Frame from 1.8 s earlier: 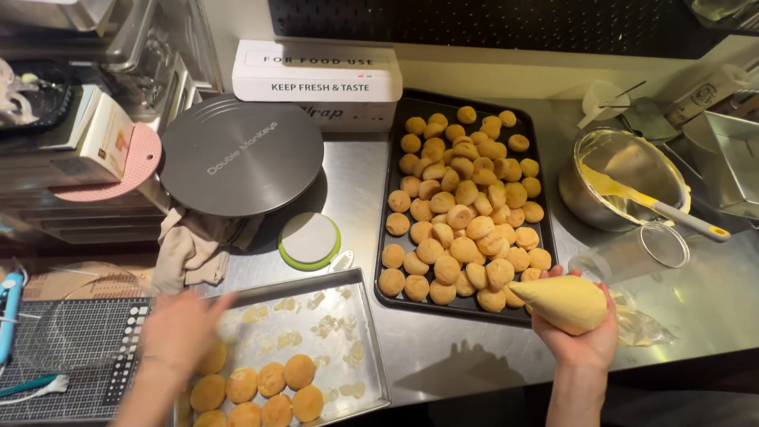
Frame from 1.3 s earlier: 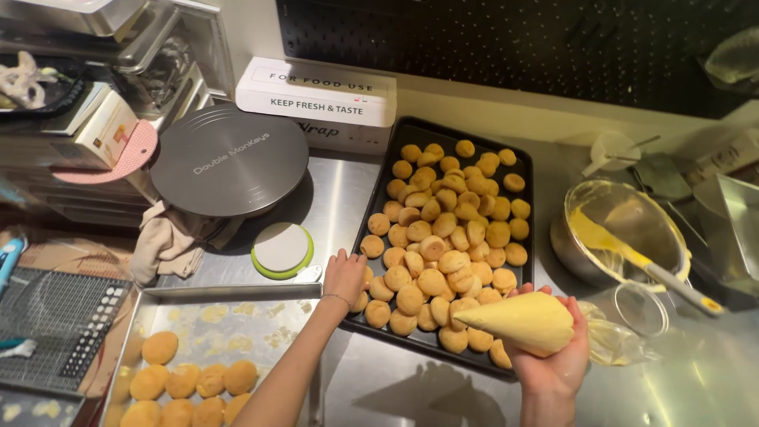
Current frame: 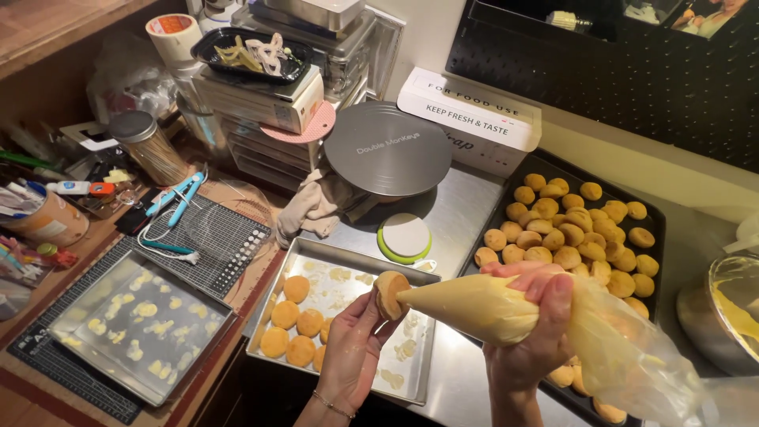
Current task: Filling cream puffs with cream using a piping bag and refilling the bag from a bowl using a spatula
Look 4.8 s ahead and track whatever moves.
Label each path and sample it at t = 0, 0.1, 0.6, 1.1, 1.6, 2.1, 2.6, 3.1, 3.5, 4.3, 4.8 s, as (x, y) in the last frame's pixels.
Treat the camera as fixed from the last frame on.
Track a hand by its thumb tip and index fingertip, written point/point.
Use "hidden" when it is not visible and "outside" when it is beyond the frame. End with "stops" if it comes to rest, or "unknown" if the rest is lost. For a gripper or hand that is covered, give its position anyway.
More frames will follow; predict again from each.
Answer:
piping bag of yellow cream: (492, 308) (484, 304) (464, 300) (462, 302) (473, 286) (476, 296) (482, 300) (484, 303) (485, 303) (485, 303) (473, 293)
golden cream puff: (391, 295) (384, 293) (371, 288) (368, 289) (369, 284) (367, 287) (368, 292) (368, 293) (368, 292) (366, 290) (358, 280)
left hand: (378, 296)/(392, 285) (371, 292)/(387, 282) (358, 288)/(373, 278) (349, 285)/(374, 276) (350, 282)/(373, 264) (380, 308)/(368, 266) (378, 316)/(368, 267) (380, 316)/(366, 267) (378, 316)/(365, 266) (378, 313)/(366, 267) (369, 304)/(355, 258)
right hand: (566, 283)/(528, 301) (557, 278)/(517, 305) (539, 272)/(503, 303) (536, 272)/(506, 308) (540, 264)/(516, 267) (555, 271)/(518, 288) (565, 272)/(524, 305) (566, 274)/(530, 304) (565, 272)/(533, 304) (567, 274)/(531, 297) (550, 272)/(512, 275)

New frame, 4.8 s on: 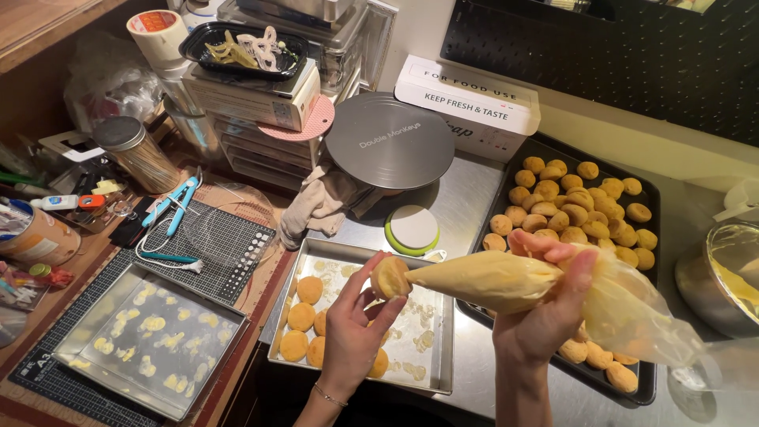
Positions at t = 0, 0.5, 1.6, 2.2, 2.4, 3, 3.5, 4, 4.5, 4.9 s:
piping bag of yellow cream: (512, 282) (510, 281) outside outside outside outside (689, 274) (700, 308) (738, 315) (744, 288)
golden cream puff: (391, 278) (383, 274) (749, 252) (732, 246) (746, 255) (695, 262) (337, 255) (329, 252) (341, 258) (341, 258)
golden cream puff: hidden hidden hidden hidden hidden (506, 279) (506, 279) (506, 279) (502, 279) (546, 266)
left hand: (403, 300)/(381, 255) (386, 290)/(374, 254) (706, 247)/(712, 254) (722, 247)/(680, 242) (730, 271)/(718, 249) (688, 273)/(666, 258) (345, 259)/(326, 248) (344, 255)/(323, 236) (509, 291)/(493, 272) (535, 267)/(526, 258)
right hand: (593, 257)/(551, 261) (592, 258)/(551, 259) outside outside outside outside (730, 270)/(720, 257) outside/(746, 302) outside outside

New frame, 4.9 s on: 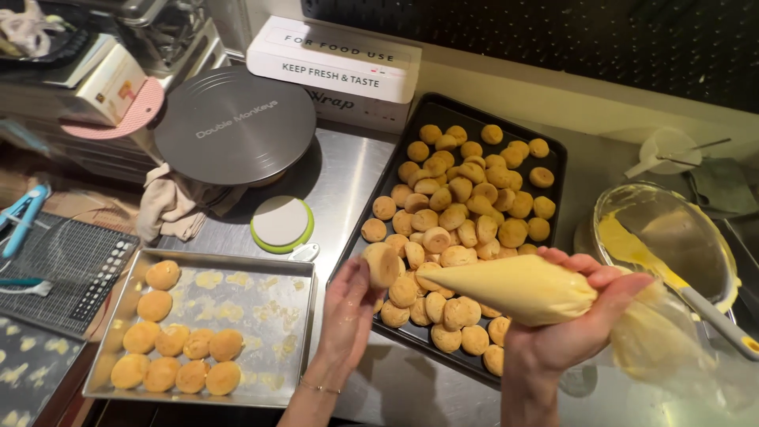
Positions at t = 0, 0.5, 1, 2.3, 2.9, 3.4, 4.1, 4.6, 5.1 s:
piping bag of yellow cream: (540, 291) (495, 303) (492, 305) (508, 305) (510, 306) (482, 281) (422, 267) (555, 339) outside
golden cream puff: (381, 264) (372, 279) (393, 285) (404, 284) (403, 285) (373, 269) (208, 278) (196, 276) (196, 276)
left hand: (367, 268)/(371, 254) (355, 281)/(368, 275) (377, 289)/(393, 283) (380, 284)/(402, 276) (378, 284)/(401, 278) (374, 287)/(365, 253) (220, 291)/(198, 265) (298, 267)/(285, 232) (702, 269)/(683, 243)
right hand: (647, 287)/(590, 287) (601, 304)/(542, 295) (601, 291)/(547, 307) (624, 289)/(569, 300) (623, 289)/(569, 299) (561, 263)/(524, 265) (460, 237)/(445, 246) (612, 334)/(597, 325) outside

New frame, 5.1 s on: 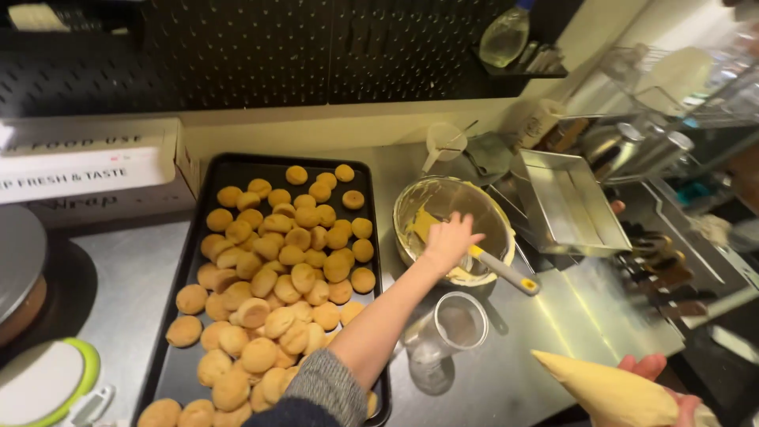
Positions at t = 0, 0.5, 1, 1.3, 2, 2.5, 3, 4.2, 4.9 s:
piping bag of yellow cream: (623, 395) (539, 296) (501, 299) (484, 324) outside outside outside (271, 419) (259, 424)
golden cream puff: hidden (370, 403) (367, 404) (338, 378) outside outside outside outside outside
left hand: (479, 240)/(463, 223) (327, 370)/(318, 355) (356, 405)/(360, 393) (331, 390)/(333, 377) outside outside/(169, 426) outside outside outside/(127, 423)
right hand: (666, 365)/(655, 364) (588, 266)/(569, 276) (551, 264)/(532, 278) (556, 293)/(521, 297) (312, 414)/(281, 412) (306, 404)/(279, 409) (330, 388)/(296, 386) (362, 360)/(332, 371) (353, 368)/(319, 372)

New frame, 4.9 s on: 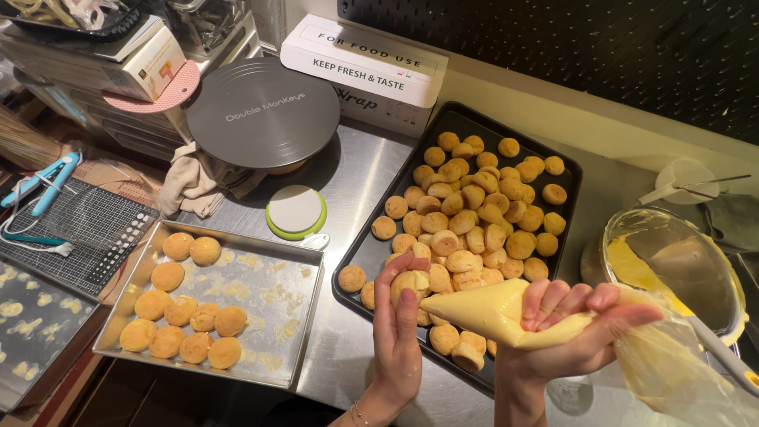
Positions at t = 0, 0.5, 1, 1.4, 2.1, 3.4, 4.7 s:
piping bag of yellow cream: (512, 314) (558, 323) outside outside (664, 348) (479, 286) (602, 300)
golden cream puff: (410, 289) (452, 270) (610, 250) (603, 224) (437, 241) (203, 274) (203, 274)
left hand: (405, 292)/(411, 257) (428, 265)/(459, 246) (604, 238)/(596, 236) (624, 228)/(594, 226) (423, 229)/(439, 227) (446, 277)/(491, 288) (638, 314)/(668, 301)
right hand: (651, 318)/(588, 306) (699, 362)/(644, 330) outside outside (738, 330)/(726, 338) (512, 268)/(459, 264) (628, 279)/(633, 263)

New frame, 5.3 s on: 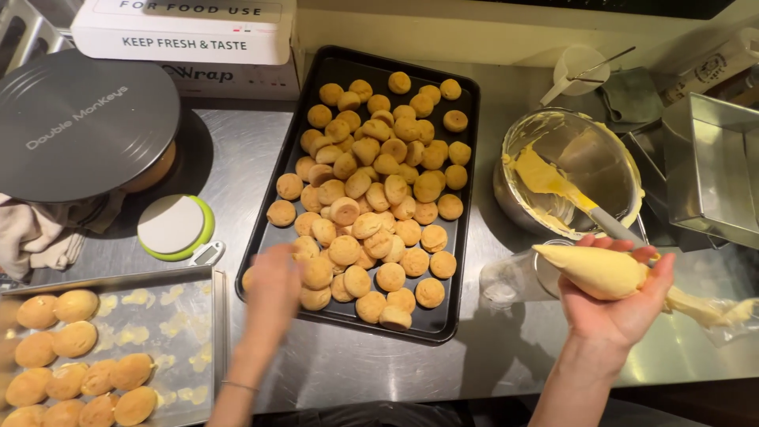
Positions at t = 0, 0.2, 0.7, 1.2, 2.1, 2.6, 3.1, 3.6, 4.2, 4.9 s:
piping bag of yellow cream: (605, 272) (596, 259) (542, 254) (366, 302) (355, 291) (362, 289) (346, 287) (328, 300) (304, 298) (143, 334)
golden cream puff: (283, 287) (283, 287) (281, 273) (291, 291) (289, 294) (289, 294) (276, 289) (264, 298) (237, 304) (120, 331)
left hand: (306, 265)/(302, 253) (262, 266)/(261, 260) (291, 282)/(278, 260) (278, 296)/(290, 270) (265, 300)/(281, 273) (264, 301)/(285, 272) (241, 301)/(274, 261) (246, 303)/(263, 265) (216, 314)/(236, 272) (81, 334)/(121, 299)
right hand: (671, 250)/(648, 257) (663, 237)/(640, 245) (606, 220)/(579, 235) (434, 273)/(386, 291) (411, 237)/(382, 288) (418, 235)/(388, 284) (404, 246)/(375, 270) (397, 262)/(355, 293) (371, 247)/(337, 291) (171, 276)/(168, 314)

